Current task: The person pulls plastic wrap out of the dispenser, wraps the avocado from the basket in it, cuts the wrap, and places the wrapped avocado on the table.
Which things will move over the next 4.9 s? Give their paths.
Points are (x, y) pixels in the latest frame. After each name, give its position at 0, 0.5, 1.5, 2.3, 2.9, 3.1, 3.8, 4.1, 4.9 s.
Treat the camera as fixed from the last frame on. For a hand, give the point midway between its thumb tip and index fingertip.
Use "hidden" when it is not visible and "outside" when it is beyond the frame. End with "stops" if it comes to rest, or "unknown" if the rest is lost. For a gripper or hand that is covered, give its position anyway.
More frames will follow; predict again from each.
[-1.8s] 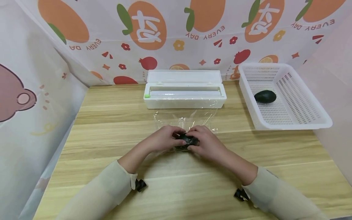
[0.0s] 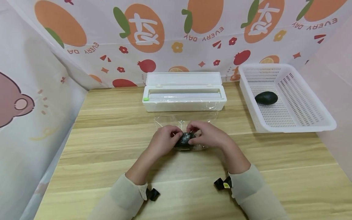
dark green avocado: (185, 141) (183, 141) (185, 138) (185, 134) (184, 132) (184, 131) stops
left hand: (173, 135) (171, 133) (178, 138) (176, 133) (173, 132) (173, 131) (175, 129) stops
right hand: (179, 139) (179, 137) (178, 127) (179, 133) (177, 130) (177, 131) (178, 128) (178, 128) (180, 119)

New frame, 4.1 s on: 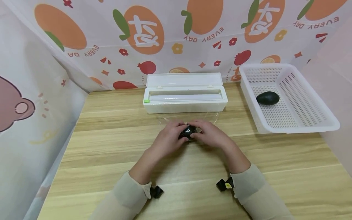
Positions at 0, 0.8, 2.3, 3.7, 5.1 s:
dark green avocado: (188, 132) (186, 130) (184, 126) (183, 123) (183, 120)
left hand: (179, 132) (178, 130) (174, 128) (175, 124) (174, 123)
right hand: (179, 129) (181, 120) (176, 124) (178, 119) (178, 117)

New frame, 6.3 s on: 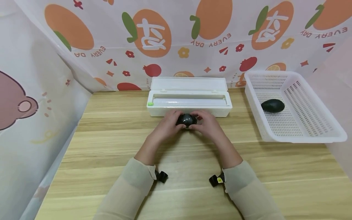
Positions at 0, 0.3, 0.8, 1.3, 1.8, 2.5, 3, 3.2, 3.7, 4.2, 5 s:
left hand: (175, 120) (176, 119) (170, 115) (173, 119) (172, 118) (169, 119) (166, 115) (156, 107) (150, 100) (149, 102) (147, 102)

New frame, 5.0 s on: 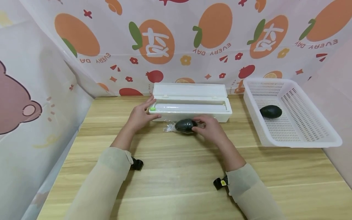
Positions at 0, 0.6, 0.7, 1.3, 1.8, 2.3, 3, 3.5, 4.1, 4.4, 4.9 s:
dark green avocado: (186, 126) (172, 124) stops
clear plastic wrap sheet: (186, 122) (164, 124) stops
right hand: (183, 124) (177, 112) (173, 110) (148, 108) (141, 110) (139, 110) (142, 111) (144, 111) (145, 111) (146, 111) (149, 111)

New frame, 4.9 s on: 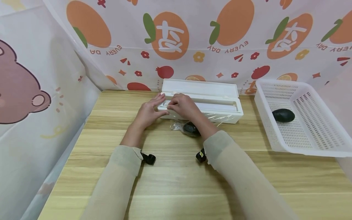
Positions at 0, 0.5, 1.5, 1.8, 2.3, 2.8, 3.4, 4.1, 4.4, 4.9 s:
right hand: (158, 108) (164, 108) (183, 109) (185, 109) (189, 109) unknown

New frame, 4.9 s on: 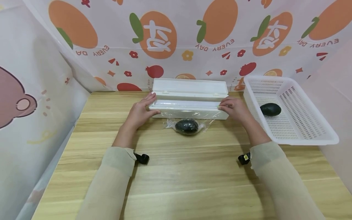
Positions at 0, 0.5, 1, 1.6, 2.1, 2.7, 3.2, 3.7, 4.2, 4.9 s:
dark green avocado: (186, 126) (186, 126) (186, 126) (186, 126) (187, 135) (189, 134) stops
clear plastic wrap sheet: (188, 121) (188, 121) (188, 121) (188, 121) (182, 129) (185, 133) (189, 133) (191, 134) stops
left hand: (149, 104) (149, 104) (150, 103) (150, 103) (150, 104) (149, 117) (170, 125) (175, 137) (176, 135) (173, 136)
right hand: (210, 107) (217, 107) (221, 106) (204, 114) (181, 129) (183, 129) (182, 130) (182, 133) (185, 131) (188, 136)

